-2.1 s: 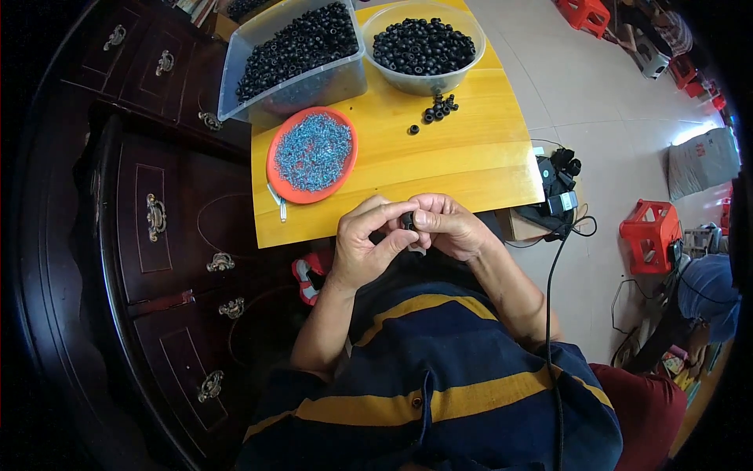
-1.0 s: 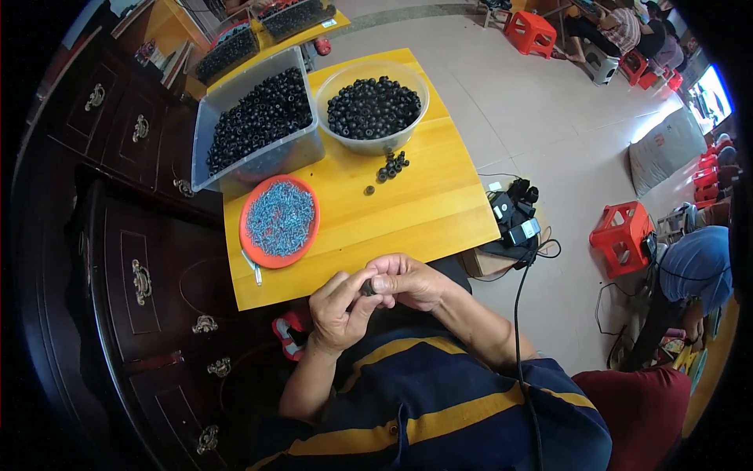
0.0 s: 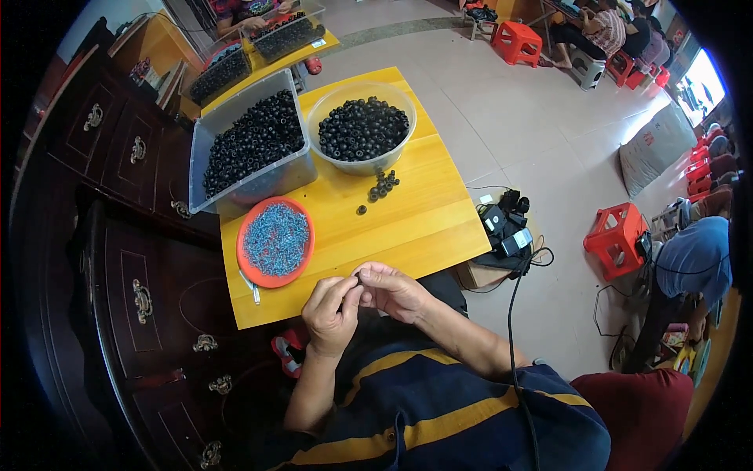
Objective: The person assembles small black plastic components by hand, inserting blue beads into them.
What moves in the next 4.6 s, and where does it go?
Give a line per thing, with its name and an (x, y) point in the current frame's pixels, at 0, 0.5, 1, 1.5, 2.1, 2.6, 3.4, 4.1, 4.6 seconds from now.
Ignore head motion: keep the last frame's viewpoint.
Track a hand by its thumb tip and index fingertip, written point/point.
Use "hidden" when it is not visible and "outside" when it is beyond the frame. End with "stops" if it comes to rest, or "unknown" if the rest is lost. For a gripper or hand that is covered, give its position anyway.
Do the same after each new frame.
left hand: (355, 287)/(353, 279) (350, 285)/(347, 278) (347, 283)/(344, 277) (349, 286)/(346, 278) (355, 287)/(352, 284) (350, 285)/(348, 288) (348, 282)/(351, 294) (357, 287)/(353, 278) (354, 289)/(353, 281)

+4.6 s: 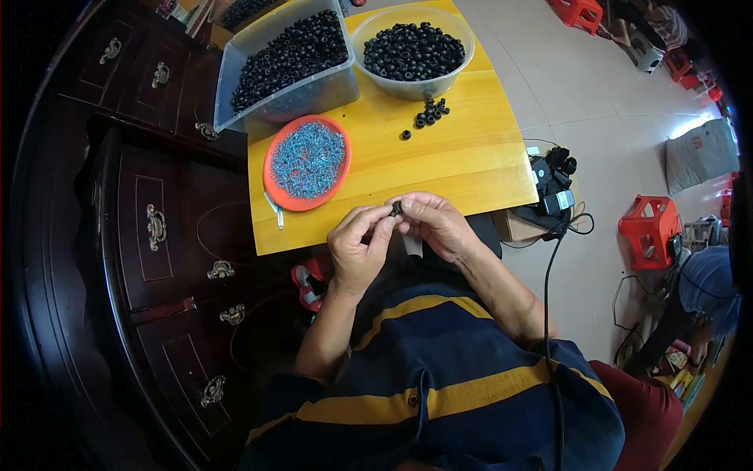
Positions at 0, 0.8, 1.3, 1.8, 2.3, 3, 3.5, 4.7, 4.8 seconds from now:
small black plastic wheel-shaped part: (397, 208) (399, 217) (400, 226) (397, 221) (397, 209) stops
left hand: (389, 219)/(389, 210) (394, 227)/(391, 211) (405, 236)/(403, 212) (403, 227)/(400, 206) (394, 222)/(390, 213) (391, 215)/(387, 209) stops
right hand: (408, 201)/(391, 204) (407, 208)/(396, 216) (404, 216)/(398, 231) (402, 207)/(396, 224) (406, 201)/(399, 211) stops

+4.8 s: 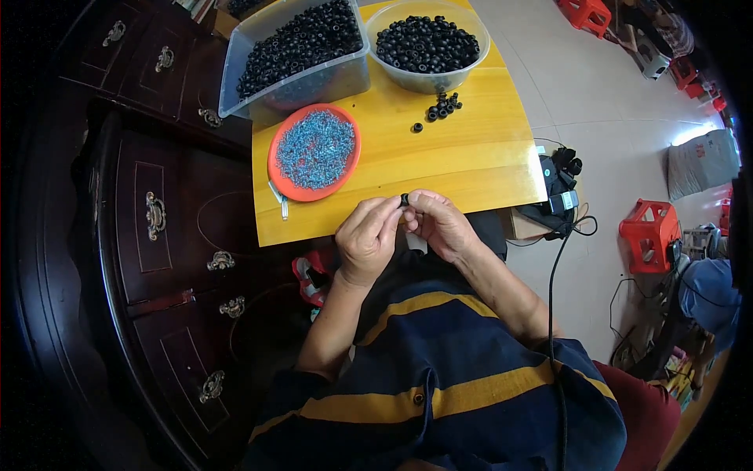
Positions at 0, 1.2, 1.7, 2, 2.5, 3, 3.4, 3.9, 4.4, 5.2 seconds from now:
small black plastic wheel-shaped part: (405, 199) (401, 202) (403, 205) (402, 207) (404, 215) (402, 227) (404, 226) (406, 227) (406, 222) (397, 225)
left hand: (395, 209)/(395, 199) (399, 211)/(393, 203) (402, 214)/(394, 208) (401, 216)/(394, 210) (407, 226)/(396, 219) (416, 241)/(409, 210) (416, 235)/(408, 207) (421, 239)/(410, 207) (418, 231)/(408, 209) (407, 235)/(398, 216)
right hand: (414, 195)/(409, 205) (413, 195)/(409, 208) (412, 200)/(409, 210) (412, 201)/(409, 211) (411, 210)/(408, 220) (408, 220)/(402, 233) (409, 215)/(395, 230) (414, 213)/(400, 231) (416, 209)/(404, 229) (403, 213)/(392, 238)

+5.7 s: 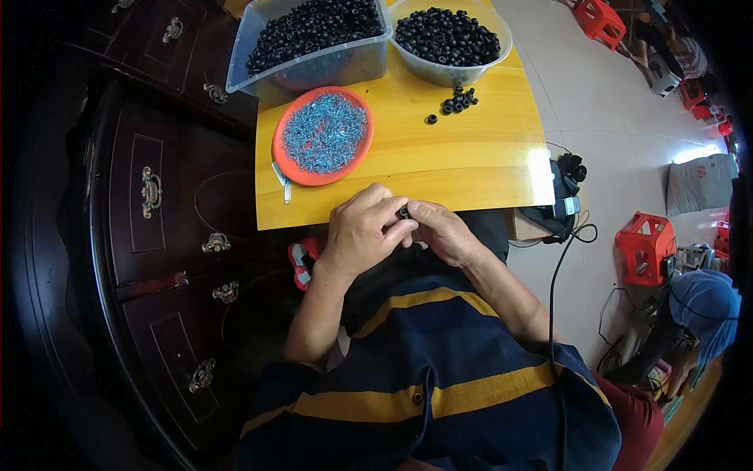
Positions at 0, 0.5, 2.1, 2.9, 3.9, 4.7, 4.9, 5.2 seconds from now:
small black plastic wheel-shaped part: (404, 212) (408, 212) (414, 215) (425, 246) (419, 234) (430, 241) (424, 240) (420, 236)
left hand: (409, 226)/(406, 201) (414, 225)/(410, 200) (401, 220)/(401, 209) (423, 260)/(433, 242) (422, 246)/(425, 224) (435, 251)/(431, 227) (433, 247)/(429, 226) (428, 250)/(427, 226)
right hand: (417, 200)/(395, 222) (418, 200)/(398, 214) (424, 215)/(408, 202) (437, 239)/(441, 231) (428, 224)/(433, 223) (437, 230)/(446, 227) (432, 228)/(442, 226) (429, 225)/(437, 226)

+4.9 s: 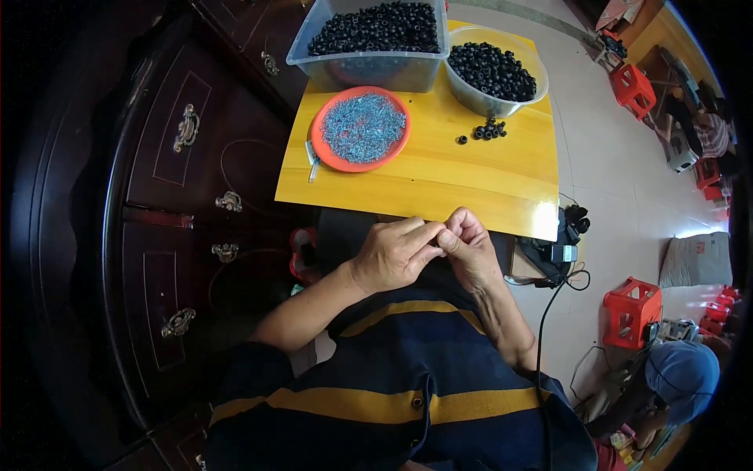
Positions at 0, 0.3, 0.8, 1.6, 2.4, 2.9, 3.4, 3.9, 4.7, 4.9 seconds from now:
small black plastic wheel-shaped part: (434, 241) (431, 238) (436, 250) (444, 223) (449, 219) stops
left hand: (442, 249)/(443, 228) (436, 252)/(440, 229) (441, 256)/(447, 229) (437, 232)/(438, 217) (438, 228)/(444, 213) (439, 222)/(441, 213) (436, 226)/(436, 215) (440, 229)/(448, 218) (440, 226)/(441, 214) (442, 225)/(447, 217)
right hand: (445, 231)/(453, 233) (441, 230)/(448, 233) (448, 239)/(457, 240) (455, 224)/(450, 210) (456, 220)/(452, 212) stops

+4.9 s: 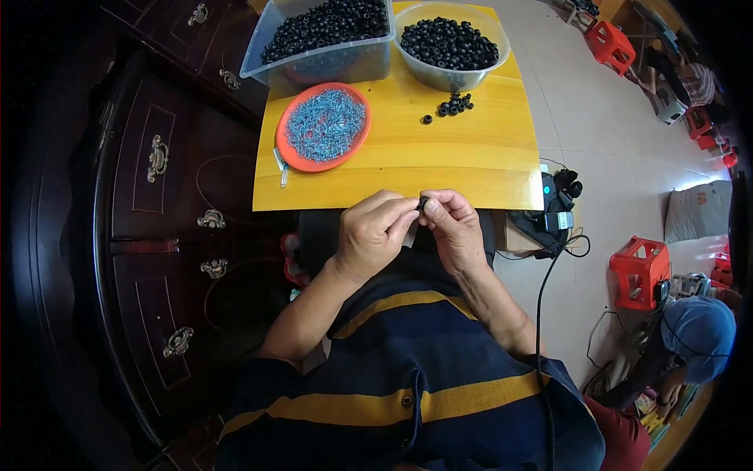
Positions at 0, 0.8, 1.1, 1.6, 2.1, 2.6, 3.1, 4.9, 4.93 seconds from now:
small black plastic wheel-shaped part: (422, 204) (422, 231) (429, 240) (426, 236) (422, 230) (417, 229) (419, 205) (434, 194) (434, 195)
left hand: (411, 211)/(414, 202) (419, 248)/(435, 221) (428, 252)/(440, 230) (429, 250)/(434, 227) (426, 243)/(425, 223) (421, 243)/(420, 223) (423, 220)/(427, 198) (435, 205)/(441, 186) (435, 205)/(440, 187)
right hand: (431, 203)/(427, 195) (433, 225)/(435, 211) (442, 235)/(441, 217) (437, 232)/(439, 219) (432, 226)/(438, 218) (433, 222)/(434, 217) (430, 205)/(441, 199) (443, 191)/(452, 189) (443, 192)/(452, 190)

